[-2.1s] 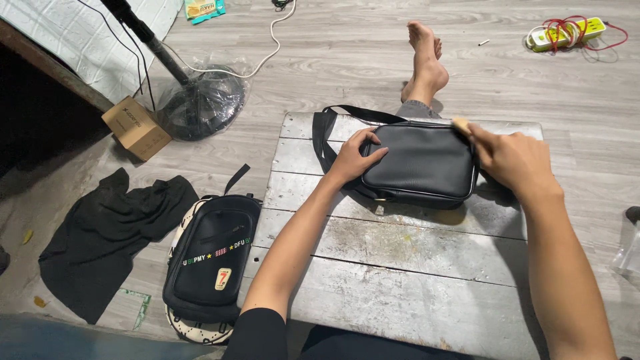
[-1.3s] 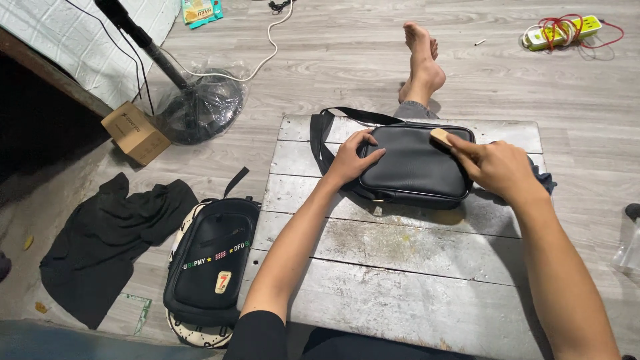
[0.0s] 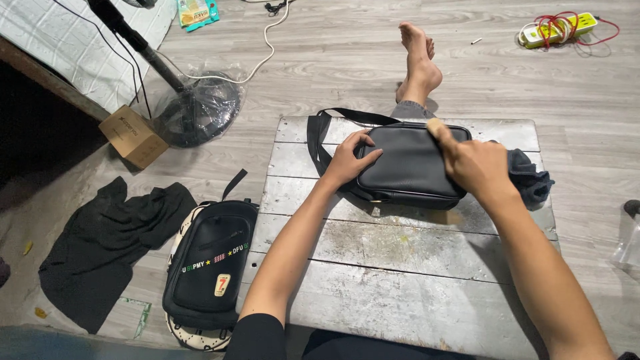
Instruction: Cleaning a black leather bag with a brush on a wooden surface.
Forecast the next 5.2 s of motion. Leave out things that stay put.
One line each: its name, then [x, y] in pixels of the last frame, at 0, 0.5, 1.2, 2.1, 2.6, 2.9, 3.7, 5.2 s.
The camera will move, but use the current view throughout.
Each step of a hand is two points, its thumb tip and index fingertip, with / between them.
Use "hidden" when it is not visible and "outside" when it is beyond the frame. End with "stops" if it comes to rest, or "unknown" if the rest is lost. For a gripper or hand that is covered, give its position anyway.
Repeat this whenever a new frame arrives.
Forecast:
small wooden brush: [439, 131] [418, 152] [420, 158] [421, 149] [400, 178] [413, 157] [409, 166] [396, 176]
right hand: [444, 150]/[434, 134] [437, 164]/[419, 150] [431, 172]/[417, 156] [427, 172]/[411, 158] [419, 185]/[398, 171] [426, 172]/[409, 153] [428, 177]/[411, 167] [419, 184]/[400, 173]

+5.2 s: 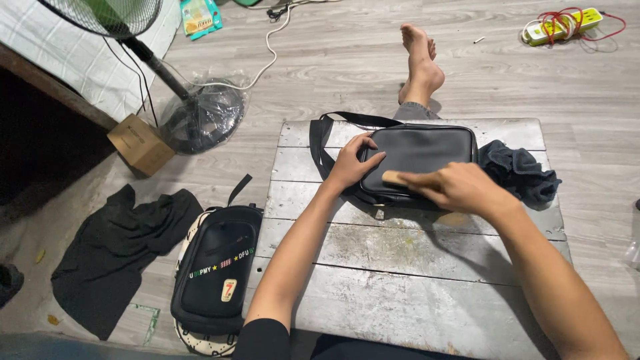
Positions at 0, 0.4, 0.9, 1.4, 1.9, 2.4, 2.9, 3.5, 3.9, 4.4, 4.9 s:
small wooden brush: [399, 178] [396, 179] [411, 161] [431, 145] [421, 156] [399, 182] [396, 176] [395, 170] [388, 183] [396, 162] [369, 123]
dark blue cleaning cloth: [519, 172] [519, 172] [519, 172] [519, 172] [519, 172] [519, 172] [519, 172] [519, 172] [519, 172] [519, 172] [497, 167]
left hand: [384, 155]/[374, 147] [384, 154]/[375, 147] [384, 154]/[374, 146] [384, 155]/[375, 147] [385, 155]/[376, 147] [381, 150]/[376, 145] [369, 144]/[374, 140] [370, 147]/[375, 141] [370, 147]/[374, 142] [401, 169]/[403, 143] [361, 139]/[357, 141]
right hand: [422, 186]/[403, 175] [418, 188]/[402, 178] [425, 175]/[412, 163] [433, 166]/[427, 152] [429, 177]/[419, 165] [425, 192]/[405, 180] [416, 187]/[393, 174] [413, 183]/[395, 169] [409, 191]/[394, 179] [413, 174]/[400, 157] [485, 189]/[517, 160]

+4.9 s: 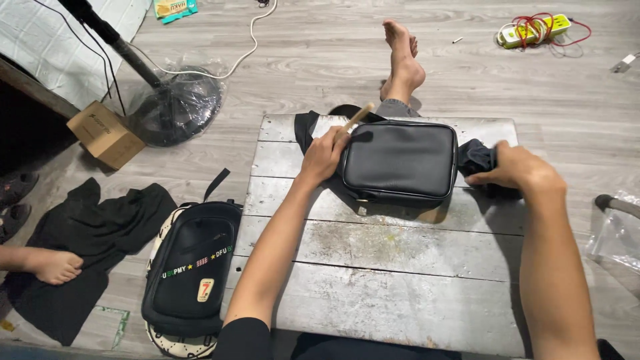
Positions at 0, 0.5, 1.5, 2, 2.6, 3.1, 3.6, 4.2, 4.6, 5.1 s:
small wooden brush: [354, 120] [350, 125] [349, 125] [348, 126] [350, 126] [352, 126] [339, 121] [385, 158] [410, 127] [381, 151]
dark blue cleaning cloth: [480, 163] [458, 118] [360, 153] [363, 162] [370, 177] [382, 175] [491, 154] [495, 160] stops
left hand: [347, 136]/[342, 138] [354, 140]/[341, 143] [348, 145]/[342, 143] [349, 143]/[344, 141] [348, 149]/[343, 143] [347, 150]/[343, 143] [344, 138]/[337, 141] [374, 169]/[377, 154] [351, 137]/[351, 124] [347, 137]/[353, 130]
right hand: [469, 185]/[499, 155] [458, 147]/[462, 111] [382, 156]/[367, 144] [380, 168]/[373, 164] [385, 174]/[368, 171] [404, 183]/[390, 171] [494, 147]/[506, 145] [397, 164]/[393, 148] [420, 139]/[426, 137] [393, 163]/[401, 165]

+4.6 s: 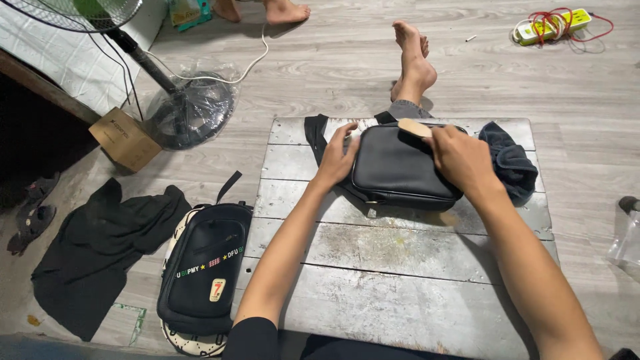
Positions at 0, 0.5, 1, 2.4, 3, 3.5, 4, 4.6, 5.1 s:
small wooden brush: [418, 130] [389, 153] [372, 168] [382, 169] [381, 166] [381, 175] [401, 150] [381, 177] [395, 160]
right hand: [428, 141]/[434, 139] [401, 165]/[409, 167] [392, 169]/[395, 171] [401, 171]/[406, 171] [394, 174]/[399, 174] [401, 178]/[406, 177] [412, 162]/[415, 162] [400, 180]/[403, 180] [410, 171]/[416, 173]

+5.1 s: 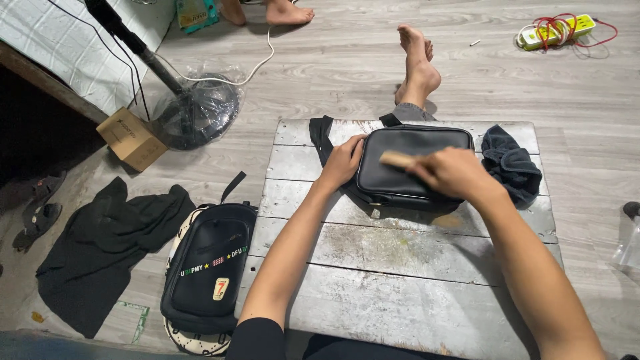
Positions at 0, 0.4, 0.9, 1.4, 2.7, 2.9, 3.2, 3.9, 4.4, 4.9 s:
small wooden brush: [400, 160] [410, 150] [388, 180] [395, 172] [395, 168] [402, 160] [385, 184] [411, 153] [390, 181] [398, 176]
right hand: [415, 171]/[421, 173] [417, 164]/[427, 169] [408, 184]/[414, 187] [413, 176]/[410, 171] [411, 176]/[412, 177] [418, 169]/[419, 167] [404, 185]/[404, 186] [420, 166]/[430, 172] [409, 183]/[411, 185] [417, 178]/[418, 181]

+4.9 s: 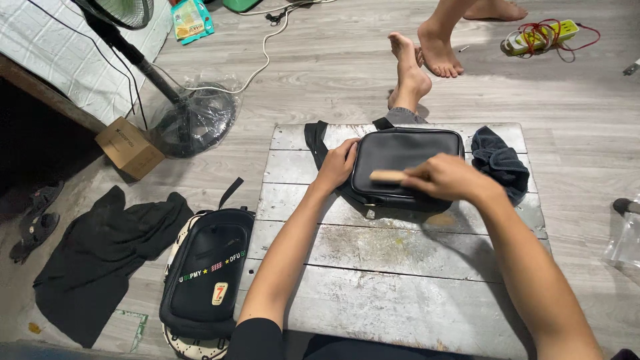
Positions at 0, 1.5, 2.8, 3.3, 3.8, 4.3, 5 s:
small wooden brush: [391, 177] [399, 164] [410, 156] [387, 180] [403, 171] [410, 163] [394, 180]
right hand: [409, 179]/[411, 182] [414, 175]/[423, 176] [419, 176]/[430, 179] [413, 184]/[422, 188] [418, 185]/[428, 187] [422, 181]/[431, 181] [414, 188]/[419, 189]

